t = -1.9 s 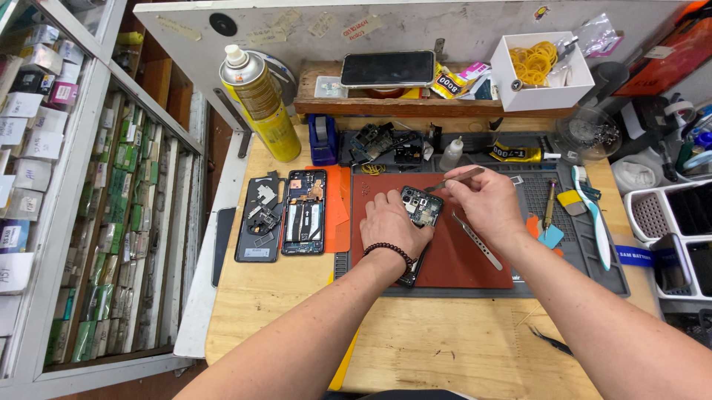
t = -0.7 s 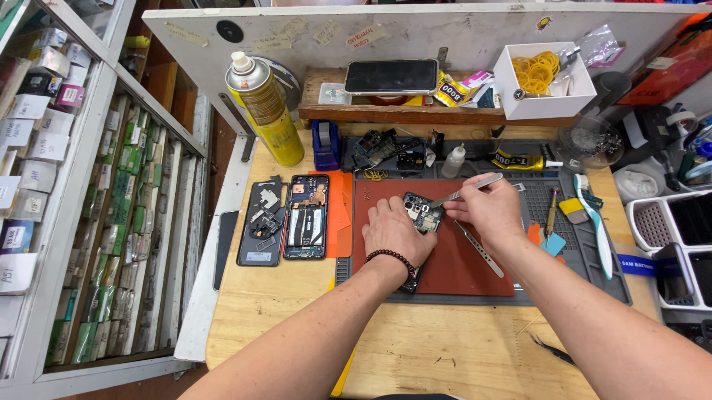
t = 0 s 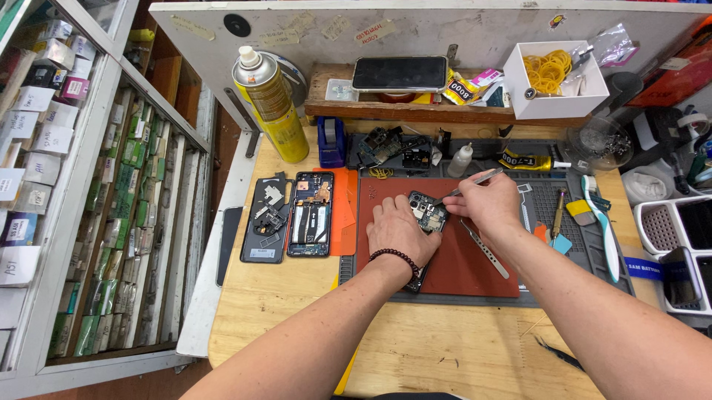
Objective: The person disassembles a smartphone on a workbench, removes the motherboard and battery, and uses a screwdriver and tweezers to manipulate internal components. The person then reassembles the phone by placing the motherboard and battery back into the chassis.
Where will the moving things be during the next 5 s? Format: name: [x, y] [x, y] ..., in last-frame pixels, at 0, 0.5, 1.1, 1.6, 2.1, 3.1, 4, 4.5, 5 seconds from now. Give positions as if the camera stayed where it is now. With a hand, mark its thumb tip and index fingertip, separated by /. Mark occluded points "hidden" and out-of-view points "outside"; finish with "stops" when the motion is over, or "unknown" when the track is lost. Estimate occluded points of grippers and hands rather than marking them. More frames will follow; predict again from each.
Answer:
flat metal pry tool: [472, 184] [469, 182] [473, 194] [470, 182] [471, 189] [471, 190] [466, 181] [460, 172] [463, 182]
right hand: [463, 184]/[466, 181] [455, 183]/[461, 182] [465, 189]/[463, 190] [453, 184]/[462, 175] [462, 186]/[464, 182] [463, 184]/[465, 182] [461, 171]/[459, 179] [448, 174]/[449, 178] [459, 177]/[455, 181]

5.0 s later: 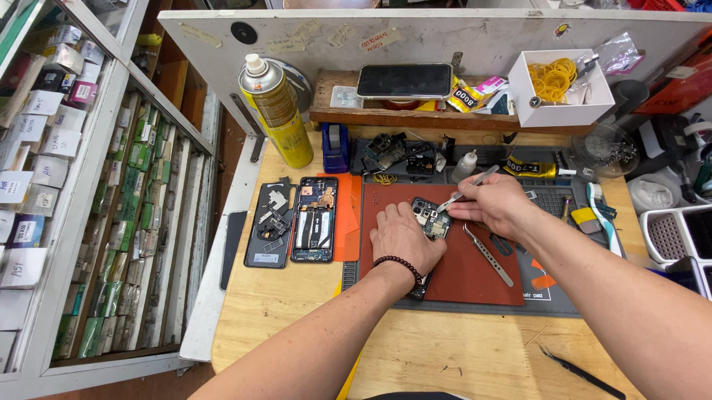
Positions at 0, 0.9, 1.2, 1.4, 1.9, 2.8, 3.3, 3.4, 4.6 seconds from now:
flat metal pry tool: [467, 189] [474, 170] [429, 183] [424, 185] [444, 173] [522, 220] [496, 273] [491, 273] [499, 287]
phone motherboard with cameras: [432, 219] [432, 219] [432, 218] [431, 217] [430, 215] [403, 181] [408, 188] [414, 189] [427, 194]
open black phone chassis: [425, 251] [425, 252] [422, 250] [421, 249] [421, 248] [421, 294] stops
left hand: [439, 244]/[407, 215] [439, 243]/[407, 215] [437, 242]/[406, 214] [437, 241]/[406, 213] [438, 237]/[404, 212] [392, 194]/[389, 204] [379, 191]/[421, 205] [382, 191]/[429, 206] [391, 193]/[446, 212]
right hand: [463, 184]/[460, 188] [465, 180]/[457, 181] [439, 198]/[426, 182] [434, 196]/[424, 181] [452, 186]/[443, 170] [500, 221]/[500, 219] [473, 271]/[476, 257] [471, 274]/[475, 261] [470, 274]/[480, 267]

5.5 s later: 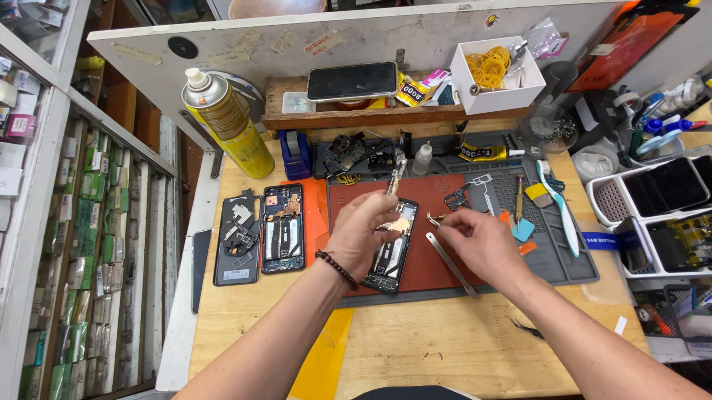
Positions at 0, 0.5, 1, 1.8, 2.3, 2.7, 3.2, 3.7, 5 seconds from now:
phone motherboard with cameras: [396, 178] [399, 194] [395, 194] [391, 203] [390, 205] [388, 209] stops
left hand: [390, 197]/[393, 193] [404, 222]/[373, 181] [401, 225]/[370, 180] [396, 234]/[369, 190] [399, 233]/[362, 187] [397, 235]/[364, 192] [396, 232]/[358, 191] [398, 232]/[358, 196] [395, 235]/[353, 193]
right hand: [440, 229]/[445, 225] [440, 196]/[432, 200] [431, 194]/[427, 197] [411, 203]/[414, 206] [407, 203]/[411, 207] [405, 207]/[407, 209] [403, 204]/[403, 207] [408, 204]/[405, 204] [414, 196]/[407, 203]

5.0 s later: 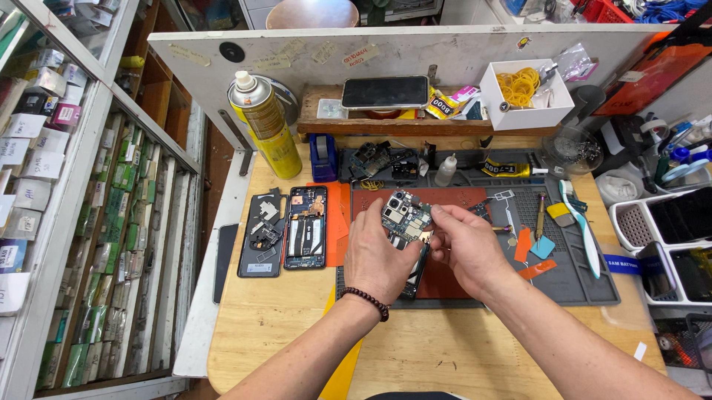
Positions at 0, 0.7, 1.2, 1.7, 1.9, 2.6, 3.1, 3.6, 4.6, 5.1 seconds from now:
phone motherboard with cameras: [407, 217] [408, 213] [409, 214] [410, 215] [411, 215] [407, 214] [372, 194] [371, 193] [386, 207] [375, 209]
left hand: [417, 244]/[379, 200] [420, 241]/[390, 195] [422, 240]/[387, 201] [425, 245]/[382, 201] [424, 242]/[384, 200] [424, 235]/[384, 203] [345, 191]/[397, 201] [336, 191]/[400, 197] [356, 201]/[401, 217] [354, 209]/[386, 219]
right hand: [438, 209]/[430, 215] [439, 210]/[423, 218] [444, 207]/[437, 216] [444, 210]/[436, 217] [446, 208]/[437, 216] [436, 206]/[424, 210] [455, 201]/[437, 210] [445, 214]/[431, 224] [410, 202]/[410, 198] [395, 207]/[393, 207]

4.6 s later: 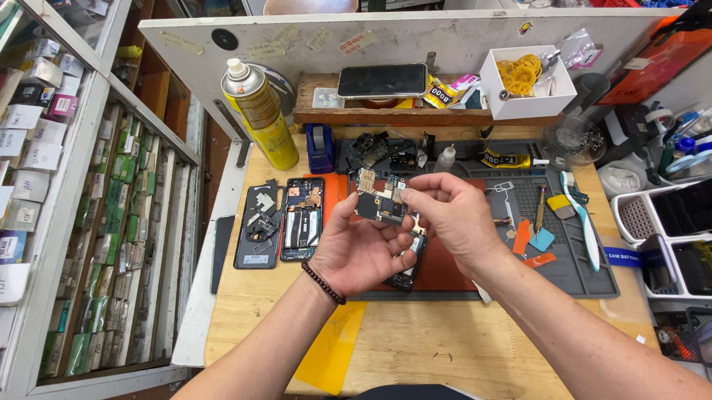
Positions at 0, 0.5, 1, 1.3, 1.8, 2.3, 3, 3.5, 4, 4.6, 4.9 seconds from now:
left hand: [351, 191]/[396, 207] [349, 200]/[382, 210] [353, 202]/[376, 210] [366, 200]/[386, 204] [377, 200]/[395, 202] [383, 202]/[398, 204] [386, 201]/[395, 198] [385, 195]/[396, 202] [385, 194]/[400, 199] [408, 204]/[390, 196] [410, 211]/[388, 199]
right hand: [406, 192]/[407, 189] [392, 197]/[389, 198] [377, 228]/[380, 188] [384, 224]/[388, 197] [392, 214]/[395, 202] [397, 214]/[398, 203] [400, 205]/[396, 197] [398, 206]/[396, 196] [400, 203]/[398, 194] [408, 199]/[407, 194] [408, 195]/[407, 197]

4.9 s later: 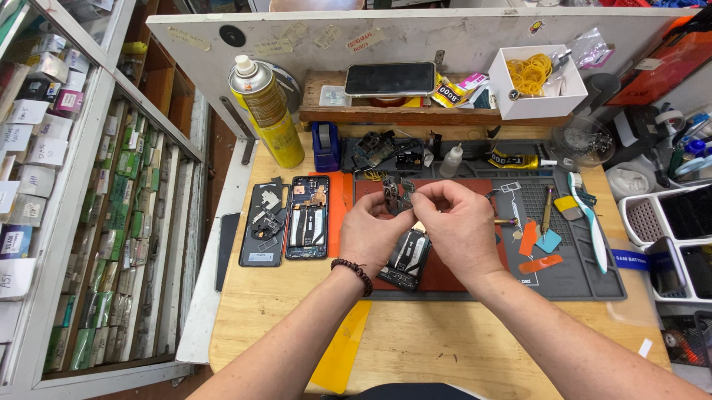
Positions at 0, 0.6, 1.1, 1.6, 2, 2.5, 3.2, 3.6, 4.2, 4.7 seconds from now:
phone motherboard with cameras: [398, 194] [377, 185] [371, 185] [265, 198] [272, 190] [296, 184] [270, 186] [271, 187] [272, 190] [269, 193]
left hand: [417, 211]/[394, 199] [348, 180]/[400, 188] [343, 184]/[392, 190] [273, 216]/[246, 196] [276, 204]/[256, 196] [299, 199]/[276, 190] [278, 202]/[256, 198] [280, 199]/[253, 198] [281, 192]/[255, 182] [378, 232]/[381, 228]
right hand: [416, 196]/[414, 197] [403, 209]/[406, 196] [395, 213]/[396, 202] [401, 228]/[400, 221] [402, 240]/[401, 235] [407, 244]/[406, 240] [424, 248]/[422, 246] [416, 244]/[415, 239] [464, 233]/[463, 230] [440, 245]/[450, 232]

